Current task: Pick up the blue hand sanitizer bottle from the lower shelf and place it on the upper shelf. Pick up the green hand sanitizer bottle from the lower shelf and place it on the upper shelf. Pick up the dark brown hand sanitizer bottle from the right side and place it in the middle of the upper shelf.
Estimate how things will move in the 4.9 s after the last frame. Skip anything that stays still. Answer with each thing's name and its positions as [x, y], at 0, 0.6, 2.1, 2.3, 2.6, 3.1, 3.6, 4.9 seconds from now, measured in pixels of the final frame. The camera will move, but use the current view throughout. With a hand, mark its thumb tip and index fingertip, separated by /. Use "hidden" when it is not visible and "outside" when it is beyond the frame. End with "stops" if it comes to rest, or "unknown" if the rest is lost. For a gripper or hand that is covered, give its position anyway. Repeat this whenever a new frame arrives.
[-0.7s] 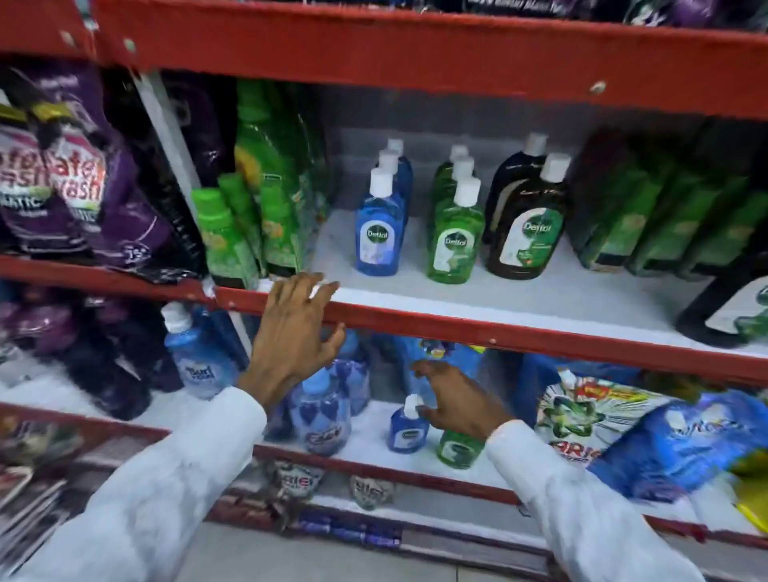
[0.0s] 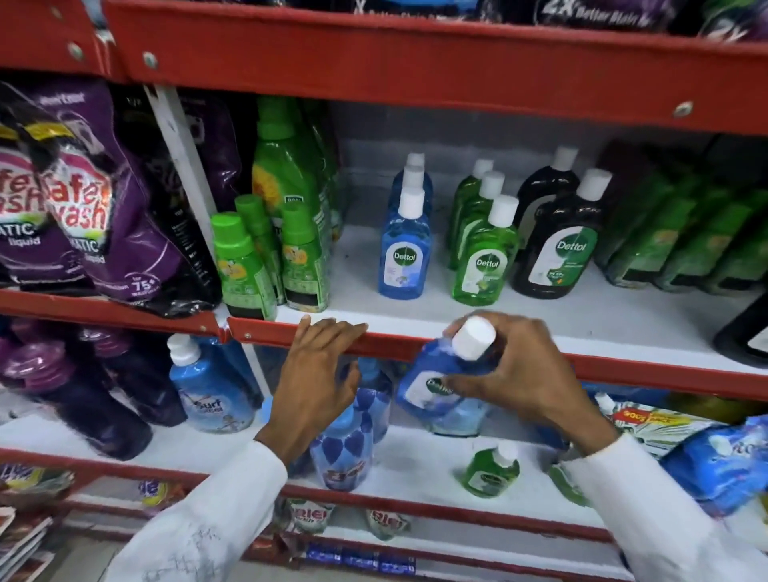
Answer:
blue Dettol bottle: [442, 371] [404, 279] stops
green Dettol bottle: [492, 470] [492, 470] [547, 395] [571, 302] [507, 283] [495, 286] stops
large dark brown Dettol bottle: [746, 334] [746, 334] [746, 334] [746, 334] [746, 334] [746, 334] [746, 334] [574, 289]
left hand: [355, 364]/[364, 324] [353, 368]/[363, 327] [434, 377]/[468, 336] [422, 378]/[464, 338] [426, 381]/[465, 335] [501, 386]/[510, 346] [552, 377]/[551, 352] [562, 347]/[557, 316]
right hand: [445, 387]/[449, 343] [401, 273]/[412, 240] [556, 418]/[553, 368] [575, 310]/[578, 262] [507, 282]/[508, 241] [528, 297]/[547, 251] [737, 323]/outside [585, 337]/[629, 286]

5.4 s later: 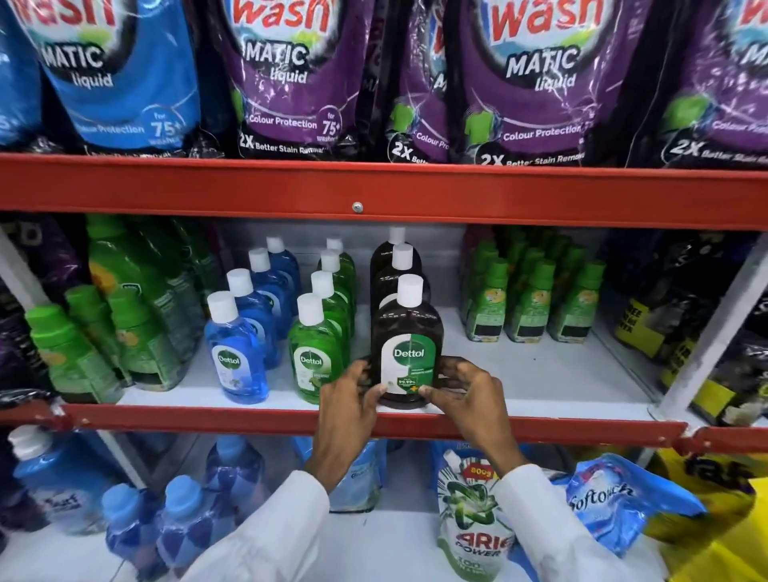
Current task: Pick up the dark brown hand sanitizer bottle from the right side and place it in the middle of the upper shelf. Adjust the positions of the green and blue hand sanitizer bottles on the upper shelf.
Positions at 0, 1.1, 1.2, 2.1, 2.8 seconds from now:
left hand: [384, 383]/[377, 363] [307, 385]/[301, 363] [313, 386]/[303, 365] [208, 379]/[196, 355] [223, 378]/[207, 351]
right hand: [421, 393]/[431, 368] [333, 383]/[338, 365] [338, 382]/[339, 368] [298, 387]/[298, 368] [247, 382]/[259, 361]

